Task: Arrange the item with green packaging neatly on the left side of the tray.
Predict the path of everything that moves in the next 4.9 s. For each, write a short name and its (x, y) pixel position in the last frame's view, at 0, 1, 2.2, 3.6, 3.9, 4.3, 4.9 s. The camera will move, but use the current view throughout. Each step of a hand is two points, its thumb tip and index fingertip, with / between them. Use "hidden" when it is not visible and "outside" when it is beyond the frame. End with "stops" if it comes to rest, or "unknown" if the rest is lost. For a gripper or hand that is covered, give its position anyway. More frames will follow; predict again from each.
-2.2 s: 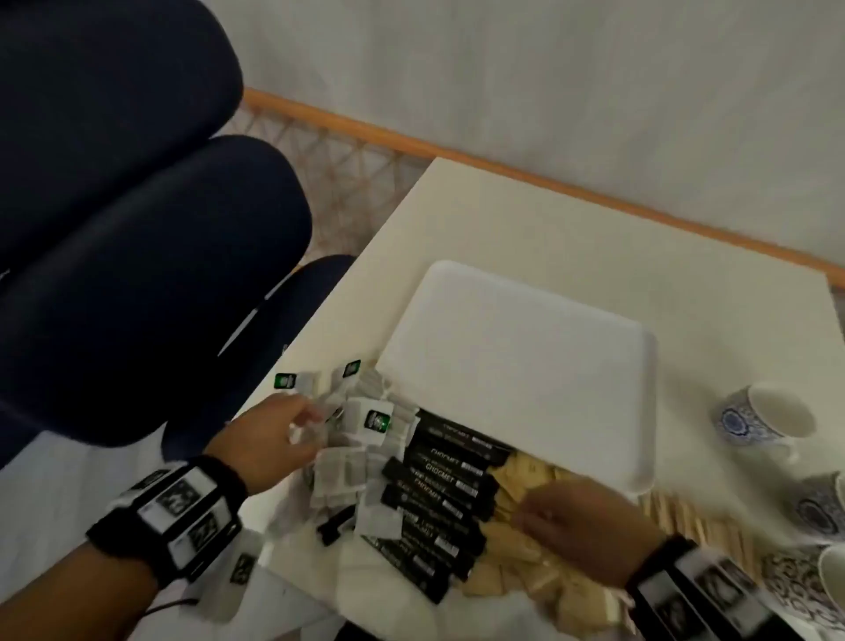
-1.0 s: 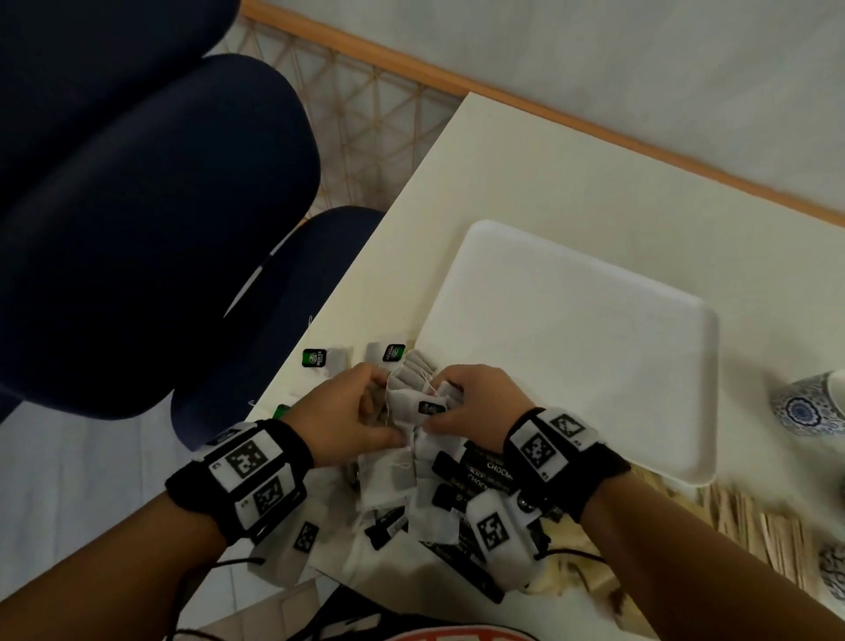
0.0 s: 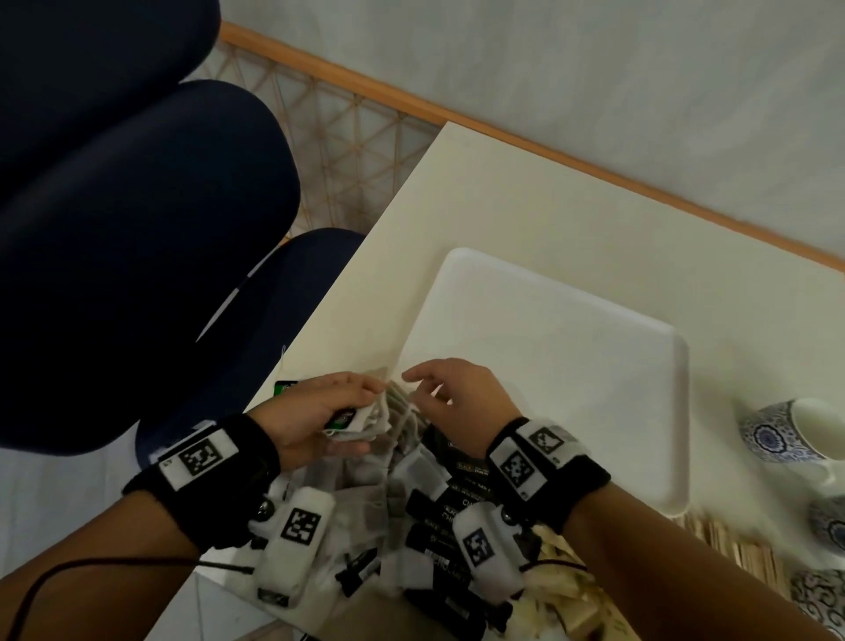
bunch of green-tagged tea bags: (359, 419) (338, 425) (439, 352) (437, 314) (435, 300) (437, 304) (423, 300)
green-tagged tea bag: hidden hidden hidden (484, 260) (471, 251) (482, 238) (471, 245)
left hand: (374, 395)/(386, 391) (352, 401)/(365, 397) (476, 297)/(476, 330) (463, 276)/(460, 284) (455, 254)/(457, 271) (463, 278)/(457, 279) (445, 279)/(448, 280)
right hand: (410, 390)/(400, 377) (396, 423)/(397, 404) (476, 306)/(472, 308) (482, 269)/(491, 270) (469, 255)/(477, 257) (484, 246)/(499, 250) (476, 242)/(480, 239)

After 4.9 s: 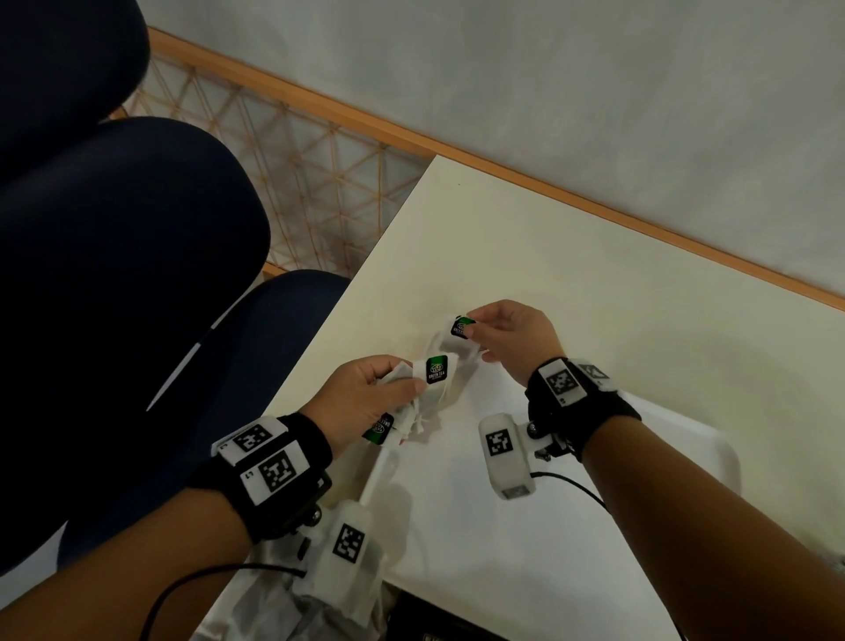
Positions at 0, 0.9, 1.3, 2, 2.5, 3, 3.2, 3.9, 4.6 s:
bunch of green-tagged tea bags: (393, 419) (417, 420) (422, 417) (424, 420) (417, 416) (428, 411) (426, 425) (428, 425) (425, 415)
green-tagged tea bag: (434, 378) (489, 382) (502, 343) stops
green-tagged tea bag: hidden hidden (443, 376) (450, 385) (449, 383) (453, 377) (462, 371) (465, 346) (452, 338)
left hand: (423, 386)/(426, 390) (450, 385)/(455, 384) (435, 377)/(456, 379) (441, 371)/(458, 385) (437, 369)/(447, 380) (447, 356)/(452, 375) (458, 375)/(453, 392) (443, 395)/(457, 381) (443, 403)/(449, 374)
right hand: (465, 326)/(470, 323) (485, 363)/(480, 360) (503, 323)/(499, 321) (496, 305)/(488, 298) (470, 304)/(467, 289) (454, 371)/(455, 354) (469, 363)/(470, 350) (477, 336)/(461, 332) (462, 317)/(455, 316)

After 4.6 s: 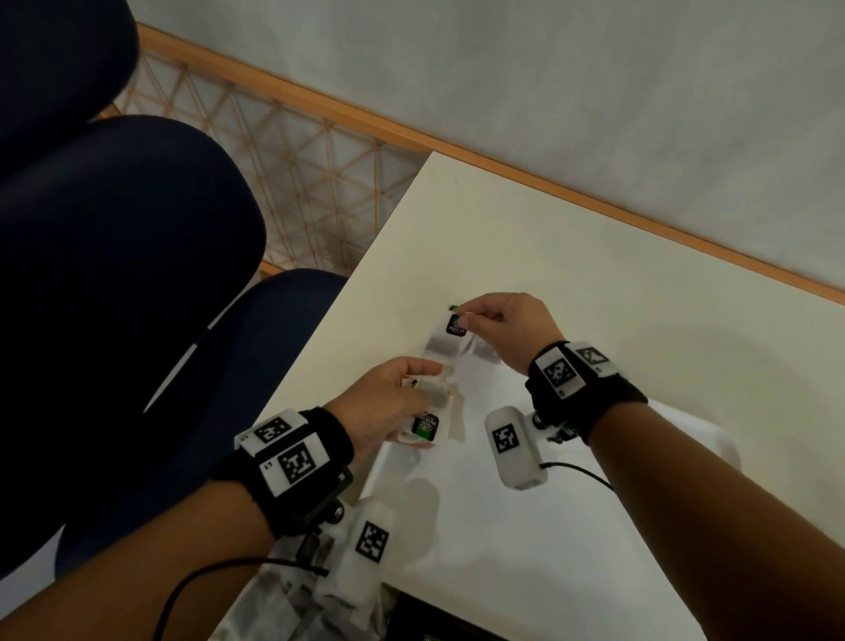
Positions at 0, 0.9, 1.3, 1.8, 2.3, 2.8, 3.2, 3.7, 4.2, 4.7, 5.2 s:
bunch of green-tagged tea bags: (424, 415) (432, 407) (437, 418) (441, 417) (437, 418) (441, 420) (447, 430) (443, 428) (439, 430) (431, 431) (427, 425)
green-tagged tea bag: hidden (448, 398) (498, 386) (500, 369) (487, 349) (491, 343) stops
green-tagged tea bag: hidden hidden hidden (434, 392) (435, 387) (443, 386) (456, 387) (457, 393) (463, 398) (447, 367) (446, 343)
left hand: (442, 402)/(448, 373) (433, 375)/(456, 369) (445, 375)/(461, 379) (422, 411)/(453, 380) (433, 393)/(456, 380) (448, 374)/(461, 382) (455, 366)/(472, 388) (464, 376)/(471, 386) (462, 381)/(461, 405) (420, 428)/(450, 395) (431, 420)/(448, 398)
right hand: (460, 315)/(453, 314) (445, 416)/(436, 396) (504, 359)/(480, 347) (508, 348)/(492, 342) (497, 330)/(485, 323) (485, 324)/(477, 310) (460, 363)/(448, 358) (466, 366)/(458, 340) (461, 385)/(448, 373) (454, 345)/(438, 344) (451, 323)/(437, 314)

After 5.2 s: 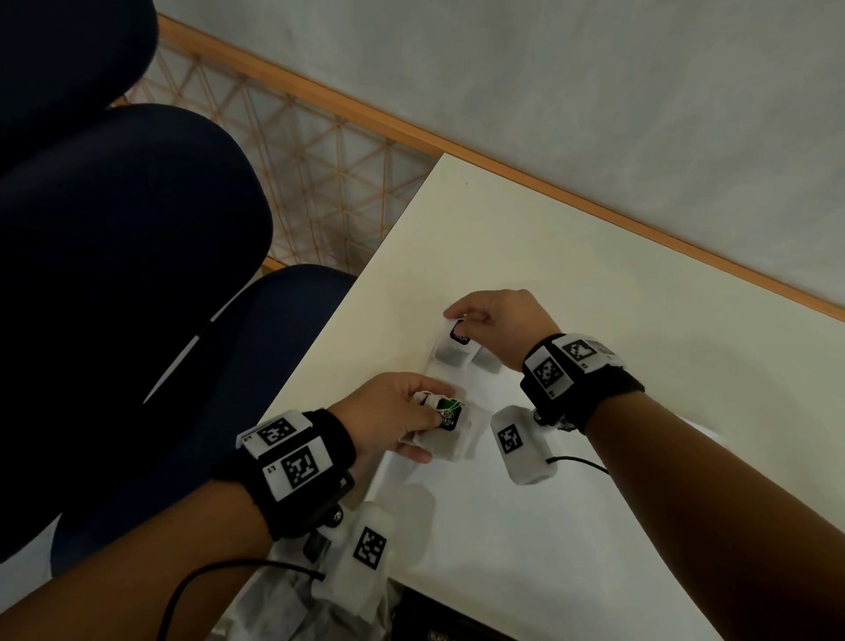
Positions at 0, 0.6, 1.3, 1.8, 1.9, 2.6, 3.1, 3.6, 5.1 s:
bunch of green-tagged tea bags: (436, 423) (430, 398) (436, 406) (437, 415) (428, 409) (409, 381) (425, 390) hidden hidden
green-tagged tea bag: (446, 422) (458, 395) (482, 386) (497, 357) (507, 341) (492, 352) (493, 373) hidden hidden
green-tagged tea bag: hidden hidden hidden (470, 394) (457, 377) (440, 350) (458, 363) (446, 366) (452, 354)
green-tagged tea bag: hidden hidden hidden hidden hidden hidden hidden (380, 352) (490, 360)
left hand: (440, 419)/(457, 398) (461, 381)/(458, 376) (461, 405)/(460, 374) (463, 391)/(458, 394) (454, 384)/(447, 388) (425, 355)/(429, 351) (444, 365)/(449, 364) (383, 359)/(384, 318) (438, 365)/(428, 323)
right hand: (461, 324)/(447, 315) (452, 385)/(461, 376) (489, 375)/(489, 371) (510, 343)/(507, 339) (525, 334)/(518, 325) (507, 340)/(498, 337) (477, 342)/(475, 334) (456, 354)/(451, 346) (502, 350)/(497, 340)

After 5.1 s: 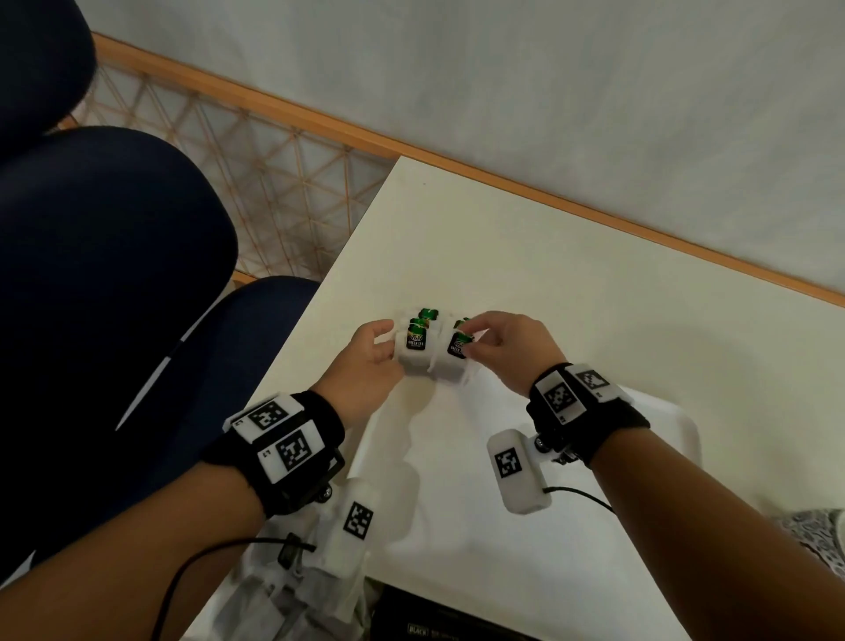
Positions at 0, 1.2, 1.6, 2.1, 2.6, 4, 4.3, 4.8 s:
small bunch of green-tagged tea bags: hidden hidden hidden hidden outside (325, 586) (342, 555) (348, 475)
green-tagged tea bag: hidden hidden hidden hidden hidden (334, 602) (385, 516) (415, 406)
left hand: (401, 363)/(391, 323) (293, 566)/(300, 563) outside/(274, 569) (237, 629)/(265, 625) outside (357, 599)/(353, 589) (359, 560)/(355, 556) (358, 476)/(364, 471)
right hand: (465, 343)/(459, 333) (360, 602)/(344, 580) (315, 595)/(323, 563) outside/(295, 634) (329, 630)/(289, 609) (338, 585)/(335, 577) (396, 490)/(386, 491) (428, 384)/(411, 382)

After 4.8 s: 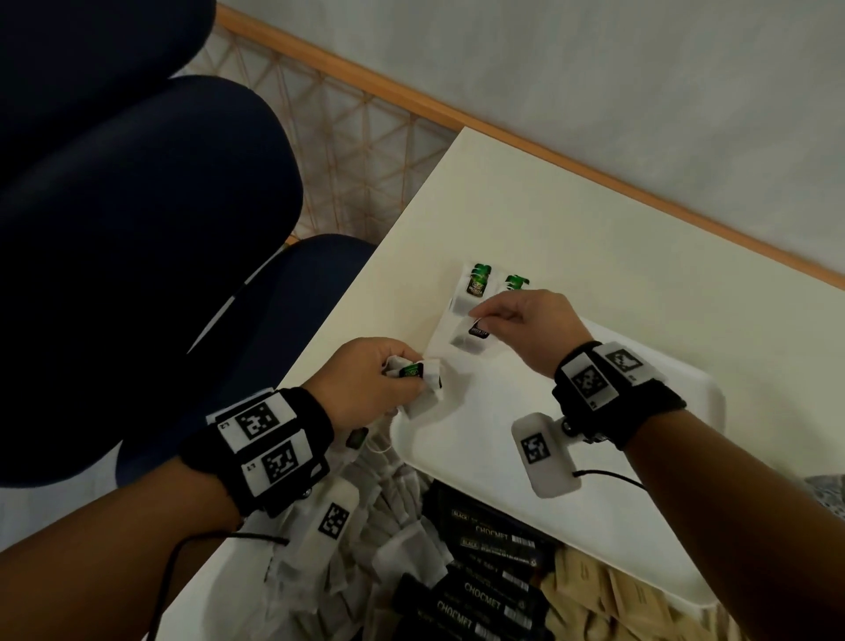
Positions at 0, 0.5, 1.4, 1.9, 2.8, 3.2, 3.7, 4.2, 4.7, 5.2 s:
small bunch of green-tagged tea bags: (416, 378) (427, 348) (427, 352) (426, 357) (424, 348) (428, 346) (400, 341) (406, 340) (421, 333) (412, 334)
green-tagged tea bag: (473, 334) (467, 302) (470, 297) (470, 297) (470, 297) (470, 297) (470, 297) hidden hidden hidden
green-tagged tea bag: hidden hidden (458, 353) (472, 354) (503, 315) (513, 292) stops
green-tagged tea bag: hidden hidden hidden hidden (457, 344) (462, 339) (476, 332) (462, 307) (475, 286) (475, 286)
green-tagged tea bag: hidden hidden hidden hidden hidden hidden hidden hidden (439, 339) (474, 325)
left hand: (424, 380)/(430, 375) (435, 347)/(440, 345) (454, 353)/(444, 358) (455, 353)/(447, 355) (445, 334)/(450, 340) (450, 329)/(455, 336) (412, 330)/(428, 318) (407, 331)/(419, 293) (427, 330)/(445, 293) (443, 327)/(453, 327)
right hand: (486, 317)/(471, 314) (477, 280)/(465, 277) (474, 353)/(463, 324) (468, 338)/(463, 337) (514, 299)/(510, 294) (463, 326)/(464, 318) (479, 324)/(467, 322) (470, 289)/(457, 287) (440, 348)/(434, 293) (473, 335)/(472, 320)

